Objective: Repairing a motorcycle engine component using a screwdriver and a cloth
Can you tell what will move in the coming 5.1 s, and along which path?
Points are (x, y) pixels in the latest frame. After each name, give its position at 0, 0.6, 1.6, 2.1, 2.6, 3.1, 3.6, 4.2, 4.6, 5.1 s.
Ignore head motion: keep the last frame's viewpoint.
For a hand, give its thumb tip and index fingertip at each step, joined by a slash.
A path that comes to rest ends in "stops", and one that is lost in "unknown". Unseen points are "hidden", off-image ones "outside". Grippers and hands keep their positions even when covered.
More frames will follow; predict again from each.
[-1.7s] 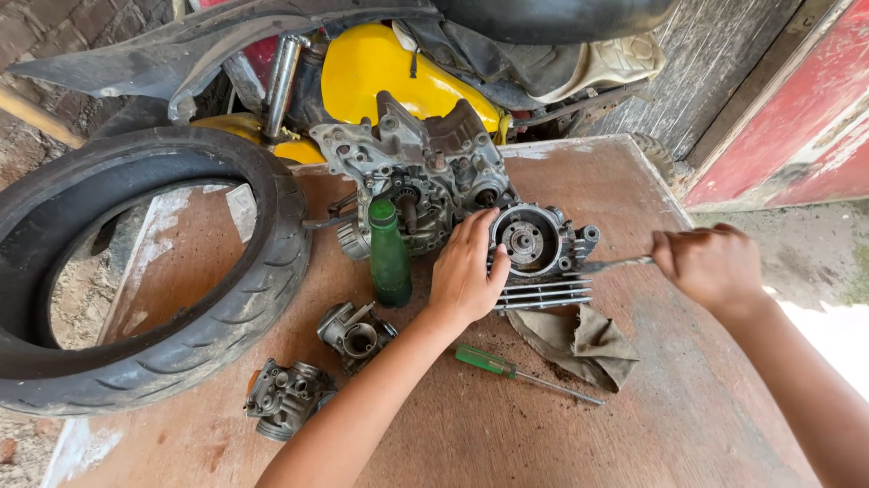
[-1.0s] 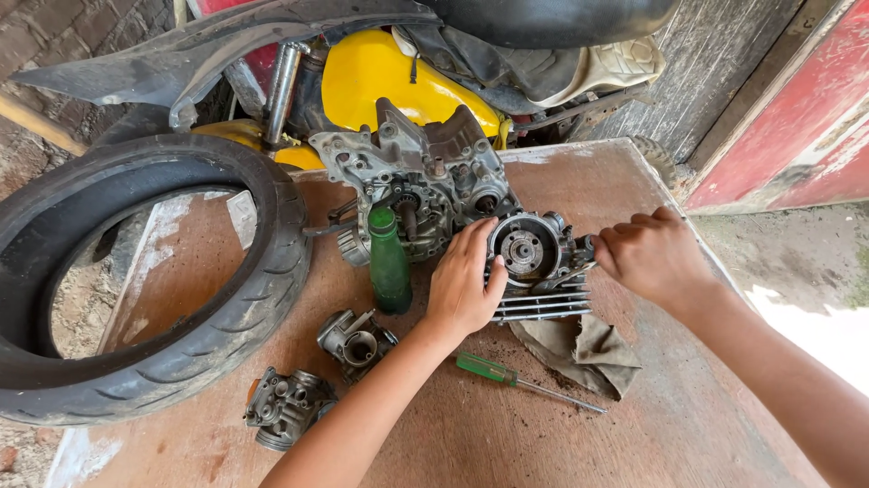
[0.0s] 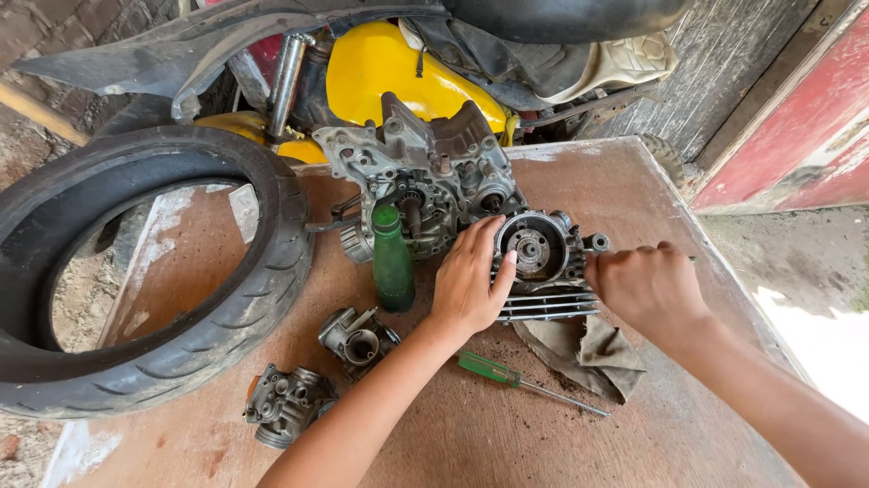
dirty toothbrush: (576, 283) (588, 283) (580, 277) (604, 264) (615, 269) (625, 272) (635, 277) (619, 273) (637, 267) (632, 271)
right hand: (611, 261)/(630, 283) (628, 263)/(637, 266) (583, 256)/(634, 287) (617, 229)/(652, 261) (638, 244)/(664, 275) (644, 249)/(663, 280) (655, 256)/(666, 285) (638, 247)/(653, 280) (660, 240)/(669, 277) (652, 246)/(669, 275)

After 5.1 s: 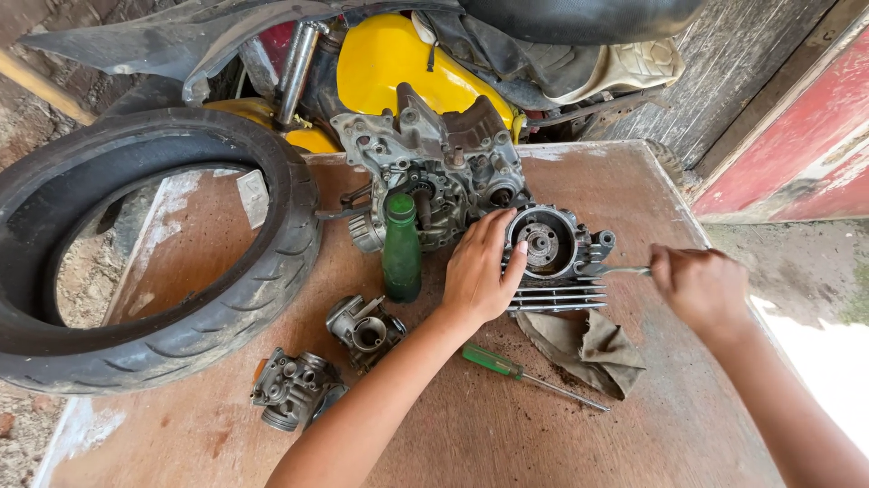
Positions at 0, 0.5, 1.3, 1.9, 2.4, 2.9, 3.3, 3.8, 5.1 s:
dirty toothbrush: (637, 270) (633, 280) (636, 291) (617, 302) (629, 292) (615, 292) (617, 287) (625, 288) (650, 258)
right hand: (658, 246)/(673, 275) (650, 260)/(664, 283) (647, 280)/(653, 309) (625, 296)/(634, 317) (643, 285)/(656, 309) (626, 286)/(637, 309) (628, 282)/(638, 304) (642, 284)/(653, 306) (667, 254)/(663, 282)

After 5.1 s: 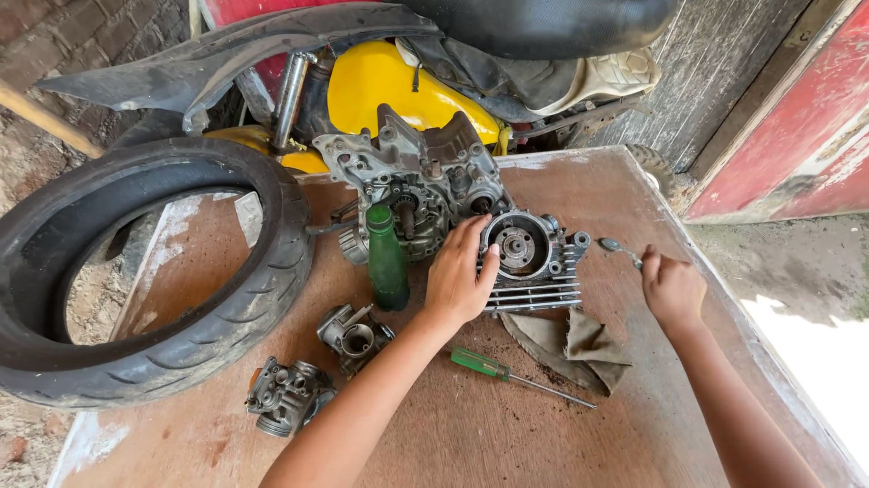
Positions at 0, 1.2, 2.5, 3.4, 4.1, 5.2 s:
dirty toothbrush: (634, 259) (639, 240) (636, 243) (642, 250) (615, 263) (602, 222)
right hand: (648, 254)/(649, 281) (661, 223)/(700, 271) (661, 241)/(701, 266) (684, 259)/(703, 258) (627, 257)/(651, 266) (618, 209)/(640, 228)

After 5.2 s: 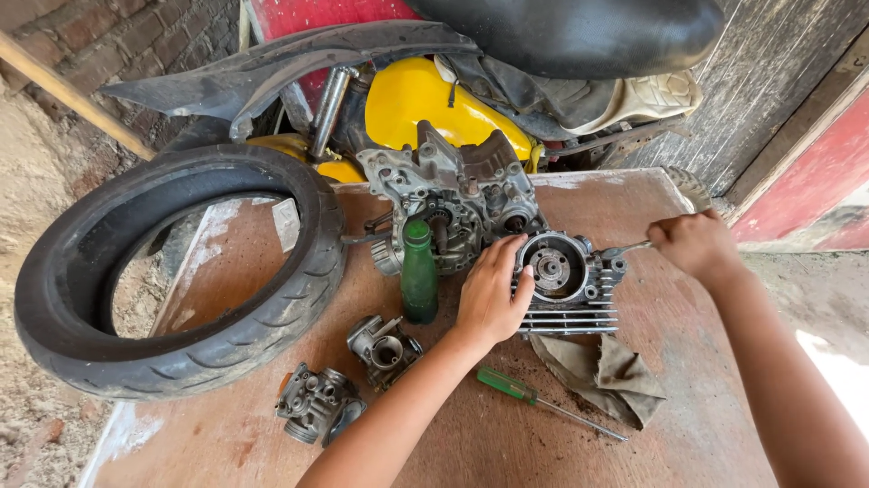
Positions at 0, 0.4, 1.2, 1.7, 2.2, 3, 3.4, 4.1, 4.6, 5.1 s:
dirty toothbrush: (639, 245) (649, 266) (627, 276) (658, 280) (638, 297) (633, 287) (643, 290) (634, 277) (641, 273) (655, 275)
left hand: (527, 268)/(521, 235) (528, 269)/(520, 237) (525, 268)/(520, 235) (550, 238)/(538, 219) (582, 244)/(564, 243) (582, 239)/(564, 242) (582, 240)/(563, 242) (584, 238)/(570, 235) (592, 227)/(569, 235) (589, 220)/(567, 227)
right hand: (657, 233)/(681, 254) (665, 253)/(691, 291) (632, 269)/(659, 317) (672, 299)/(668, 303) (650, 309)/(646, 308) (642, 291)/(640, 292) (652, 296)/(648, 310) (643, 282)/(642, 303) (654, 279)/(642, 279) (666, 283)/(675, 311)

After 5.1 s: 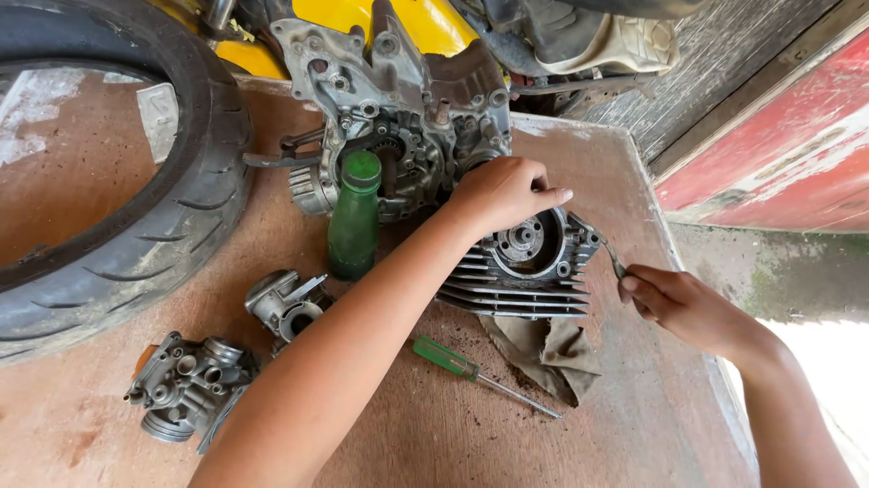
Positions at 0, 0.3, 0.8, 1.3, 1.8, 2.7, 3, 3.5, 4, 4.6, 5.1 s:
dirty toothbrush: (619, 268) (612, 268) (599, 268) (598, 264) (604, 261) (608, 278) (613, 286) (609, 281) (592, 266) (585, 274) (607, 283)
left hand: (567, 194)/(536, 197) (572, 194)/(539, 197) (572, 198)/(538, 201) (571, 197)/(540, 199) (576, 198)/(542, 200) (574, 202)/(539, 207) (572, 202)/(539, 207) (567, 185)/(528, 216) (559, 162)/(535, 209) (558, 163)/(533, 217) (558, 156)/(536, 216)
right hand: (630, 281)/(631, 310) (620, 282)/(610, 300) (613, 285)/(599, 291) (609, 276)/(598, 284) (618, 276)/(612, 291) (619, 297)/(609, 300) (630, 306)/(612, 300) (620, 295)/(605, 309) (601, 290)/(592, 288) (589, 288)/(581, 292) (620, 298)/(608, 299)

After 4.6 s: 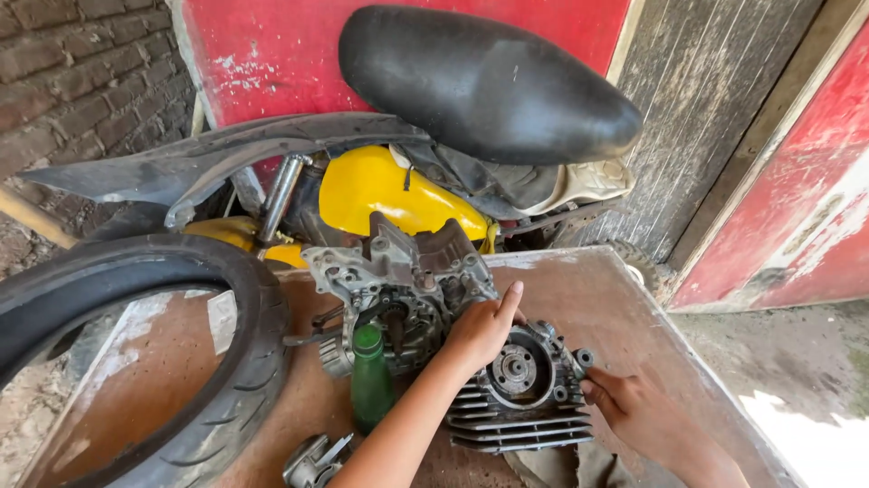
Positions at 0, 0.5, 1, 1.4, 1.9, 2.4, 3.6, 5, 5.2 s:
dirty toothbrush: (582, 373) (605, 378) (604, 383) (581, 368) (581, 367) (601, 383) (629, 393) (635, 380) (649, 393)
right hand: (589, 386)/(586, 390) (619, 390)/(614, 393) (620, 397)/(611, 396) (589, 376)/(586, 384) (586, 373)/(587, 381) (605, 387)/(621, 407) (643, 418)/(661, 423) (650, 397)/(673, 409) (671, 408)/(697, 436)

